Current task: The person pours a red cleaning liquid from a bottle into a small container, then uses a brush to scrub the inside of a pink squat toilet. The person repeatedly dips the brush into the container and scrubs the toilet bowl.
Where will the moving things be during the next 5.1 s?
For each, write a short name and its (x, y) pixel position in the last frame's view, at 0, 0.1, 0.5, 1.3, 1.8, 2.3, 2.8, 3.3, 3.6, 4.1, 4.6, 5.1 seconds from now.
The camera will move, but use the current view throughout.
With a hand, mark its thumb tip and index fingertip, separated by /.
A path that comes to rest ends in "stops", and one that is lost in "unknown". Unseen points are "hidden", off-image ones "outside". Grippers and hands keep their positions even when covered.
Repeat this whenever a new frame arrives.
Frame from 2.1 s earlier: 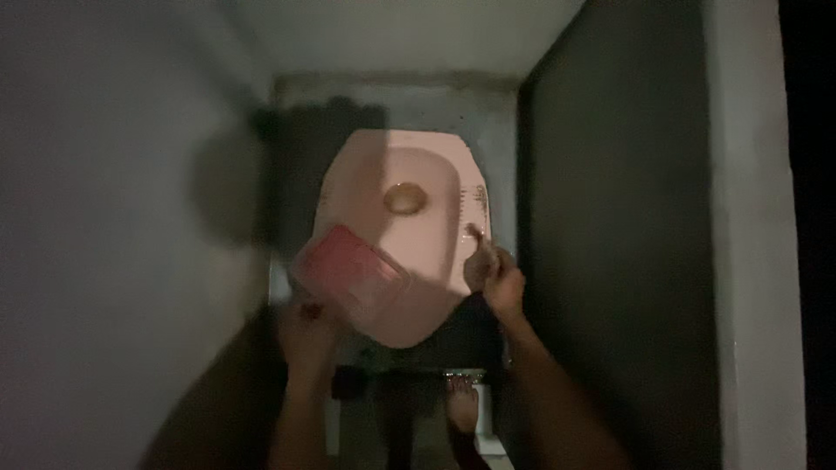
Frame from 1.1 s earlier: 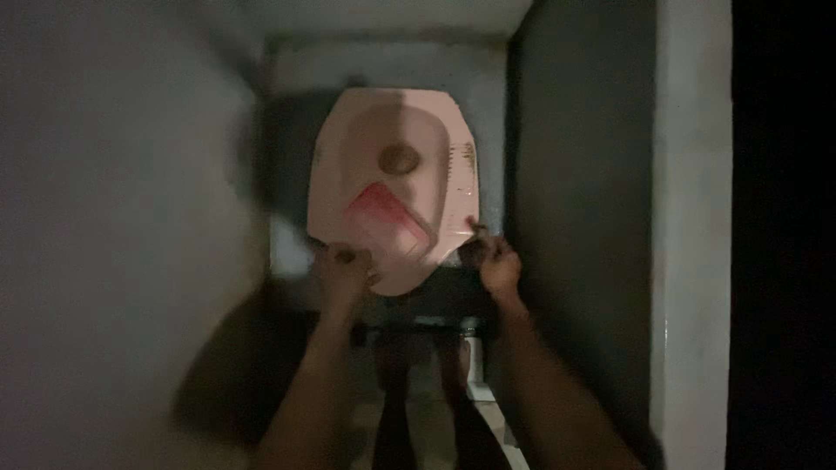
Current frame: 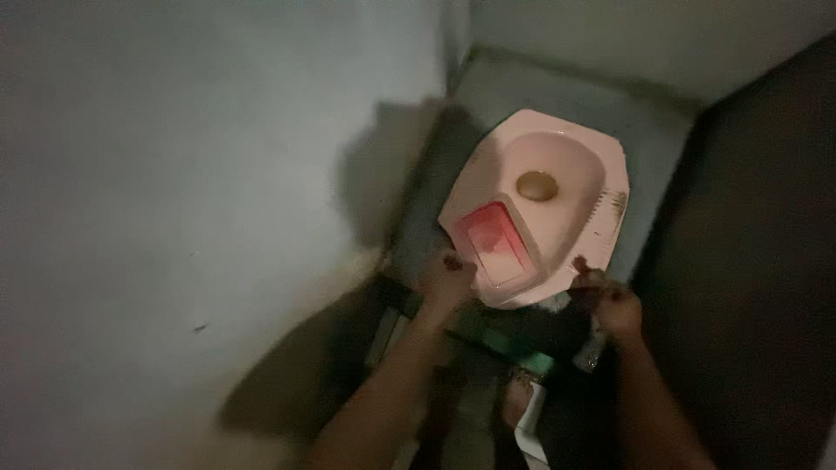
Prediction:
clear rectangular plastic container: (496, 249) (495, 247) (489, 249) (489, 237) (485, 239) (488, 243) (491, 256) (505, 256) (508, 256) (494, 254) (449, 258) (446, 259)
small brush with yellow and blue handle: (594, 278) (585, 280) (601, 281) (588, 286) (591, 286) (588, 275) (581, 260) (584, 270) (555, 276) (563, 286) (515, 288) (513, 287)
left hand: (475, 267)/(465, 259) (471, 267)/(463, 259) (468, 263)/(455, 261) (470, 256)/(462, 253) (470, 252)/(461, 250) (472, 256)/(466, 256) (469, 265)/(459, 263) (483, 265)/(474, 261) (486, 275)/(477, 272) (469, 273)/(461, 267) (432, 282)/(426, 276) (430, 280)/(422, 277)
right hand: (598, 284)/(601, 286) (597, 287)/(600, 287) (606, 290)/(605, 292) (595, 295)/(592, 295) (596, 294)/(596, 292) (600, 288)/(597, 279) (600, 268)/(602, 268) (594, 288)/(594, 276) (562, 291)/(565, 280) (583, 299)/(575, 297) (513, 282)/(516, 284) (510, 288)/(524, 290)

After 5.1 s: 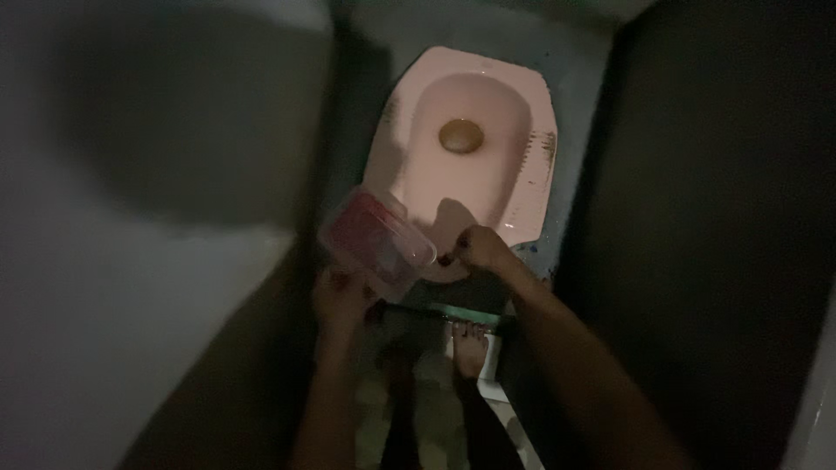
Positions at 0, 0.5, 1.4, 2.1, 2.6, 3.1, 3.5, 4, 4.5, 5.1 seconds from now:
clear rectangular plastic container: (376, 243) (380, 248) (391, 240) (403, 237) (408, 233) (414, 242) (416, 241) (416, 243) (412, 243) (399, 251)
small brush with yellow and blue handle: (455, 253) (464, 249) (488, 205) (522, 123) (507, 114) (475, 100) (499, 102) (498, 99) (479, 97) (437, 134)
left hand: (363, 272)/(353, 269) (364, 271)/(356, 269) (379, 265)/(364, 262) (390, 267)/(375, 260) (395, 250)/(385, 247) (393, 262)/(388, 259) (400, 257)/(394, 262) (408, 264)/(394, 265) (398, 265)/(385, 268) (383, 272)/(376, 275)
right hand: (452, 255)/(465, 253) (460, 249)/(474, 247) (485, 212)/(492, 212) (501, 145)/(510, 144) (503, 122)/(508, 127) (479, 119)/(485, 105) (488, 123)/(495, 127) (484, 117)/(494, 111) (467, 108)/(474, 103) (442, 135)/(448, 139)

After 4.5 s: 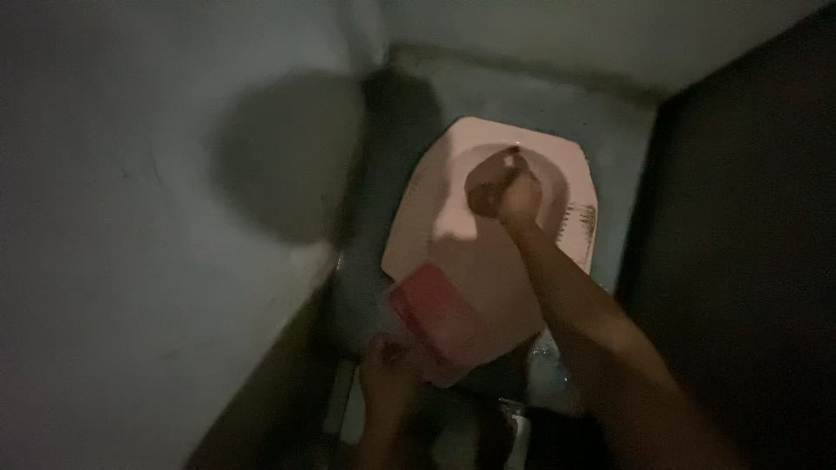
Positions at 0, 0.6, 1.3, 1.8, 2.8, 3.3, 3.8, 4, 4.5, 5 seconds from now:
clear rectangular plastic container: (436, 321) (421, 328) (407, 332) (393, 335) stops
small brush with yellow and blue handle: (511, 163) (465, 198) (469, 198) (456, 273) (446, 290) (443, 271) (475, 324) (471, 305) (492, 284) (488, 280)
left hand: (419, 346)/(405, 347) (403, 353)/(394, 353) (387, 358)/(376, 355) (382, 365)/(369, 359) (368, 374)/(358, 372) (371, 376)/(362, 370) (375, 372)/(364, 369) (374, 372)/(360, 366) (378, 372)/(361, 364) (381, 365)/(370, 356)
right hand: (498, 174)/(505, 168) (471, 200)/(477, 204) (468, 205)/(466, 213) (462, 278)/(464, 290) (444, 282)/(441, 283) (448, 277)/(445, 283) (480, 323)/(473, 317) (486, 303)/(480, 305) (495, 297)/(497, 288) (494, 279)/(494, 270)

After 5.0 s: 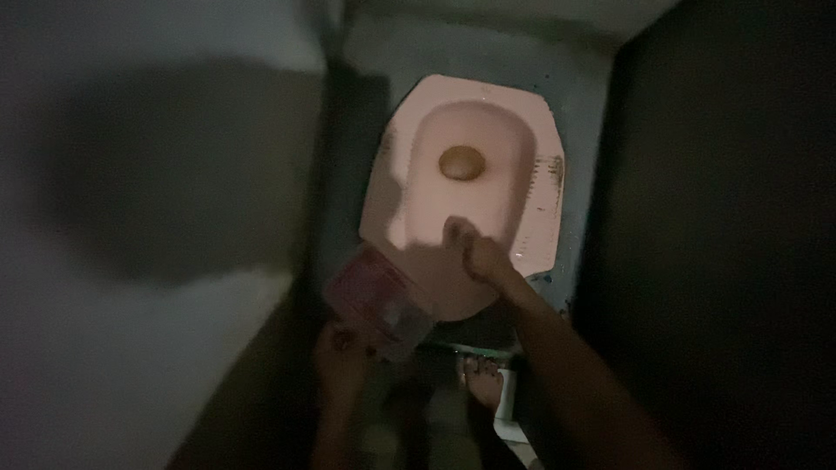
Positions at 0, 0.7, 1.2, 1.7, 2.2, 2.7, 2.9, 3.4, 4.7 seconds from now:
clear rectangular plastic container: (379, 303) (396, 277) (399, 277) (400, 272) (374, 278) (370, 296) (370, 293) (372, 293) (389, 290)
small brush with yellow and blue handle: (465, 240) (498, 269) (439, 276) (478, 269) (434, 235) (431, 207) (426, 239) (456, 212) (476, 232)
left hand: (367, 327)/(355, 321) (383, 307)/(367, 301) (392, 297)/(381, 297) (388, 296)/(378, 293) (363, 312)/(352, 305) (363, 324)/(346, 324) (362, 323)/(349, 321) (363, 320)/(352, 316) (378, 316)/(367, 312)
right hand: (471, 239)/(470, 230) (521, 287)/(516, 284) (448, 292)/(459, 280) (502, 273)/(495, 275) (439, 244)/(440, 244) (430, 206)/(428, 210) (436, 246)/(438, 253) (451, 210)/(457, 219) (477, 233)/(488, 241)

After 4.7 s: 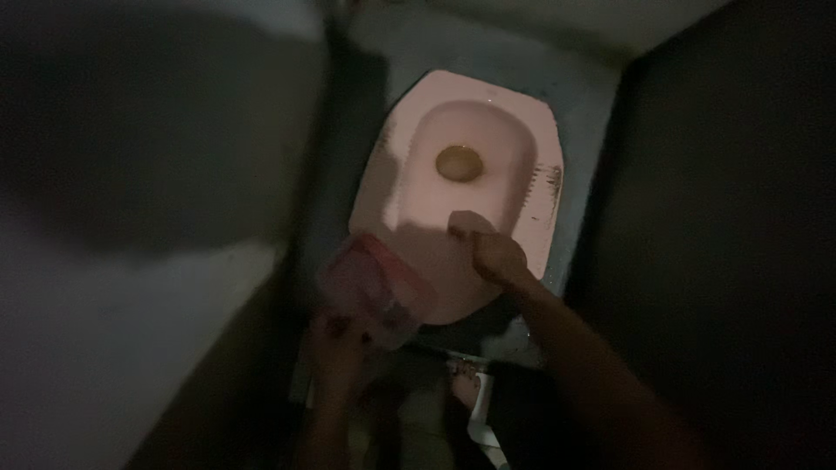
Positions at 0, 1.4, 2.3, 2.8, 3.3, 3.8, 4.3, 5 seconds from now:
clear rectangular plastic container: (375, 290) (399, 259) stops
small brush with yellow and blue handle: (468, 236) (502, 166) (509, 145) (496, 133) (501, 162) (497, 138) (475, 124) (487, 140)
left hand: (362, 316)/(351, 310) (385, 284)/(370, 286) (389, 283)/(365, 281) (381, 283)/(369, 277) (384, 276)/(369, 277) (386, 282)/(371, 279) (386, 280)/(362, 275) (383, 281)/(368, 283)
right hand: (469, 238)/(478, 246) (493, 184)/(501, 187) (511, 154)/(522, 167) (503, 154)/(506, 138) (510, 158)/(507, 150) (509, 148)/(509, 135) (494, 142)/(497, 137) (489, 157)/(501, 147)

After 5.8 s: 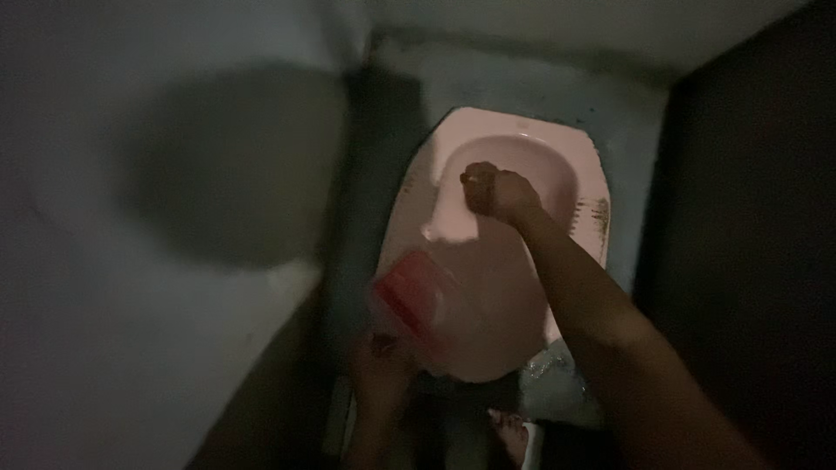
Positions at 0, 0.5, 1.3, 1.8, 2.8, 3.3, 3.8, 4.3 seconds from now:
clear rectangular plastic container: (426, 305) (425, 304) (425, 310) (427, 305) (428, 314) (422, 315) (424, 314) (410, 336)
small brush with yellow and blue handle: (477, 180) (490, 159) (486, 169) (485, 177) (452, 245) (474, 223) (466, 215) (484, 250)
left hand: (416, 335)/(391, 330) (415, 326)/(398, 325) (414, 346)/(396, 342) (415, 337)/(393, 338) (407, 344)/(393, 343) (402, 346)/(391, 344) (408, 349)/(399, 346) (397, 368)/(381, 362)
right hand: (483, 189)/(493, 177) (495, 176)/(503, 167) (480, 175)/(485, 173) (457, 195)/(473, 198) (449, 251)/(454, 244) (474, 228)/(478, 218) (476, 231)/(479, 220) (480, 273)/(485, 265)

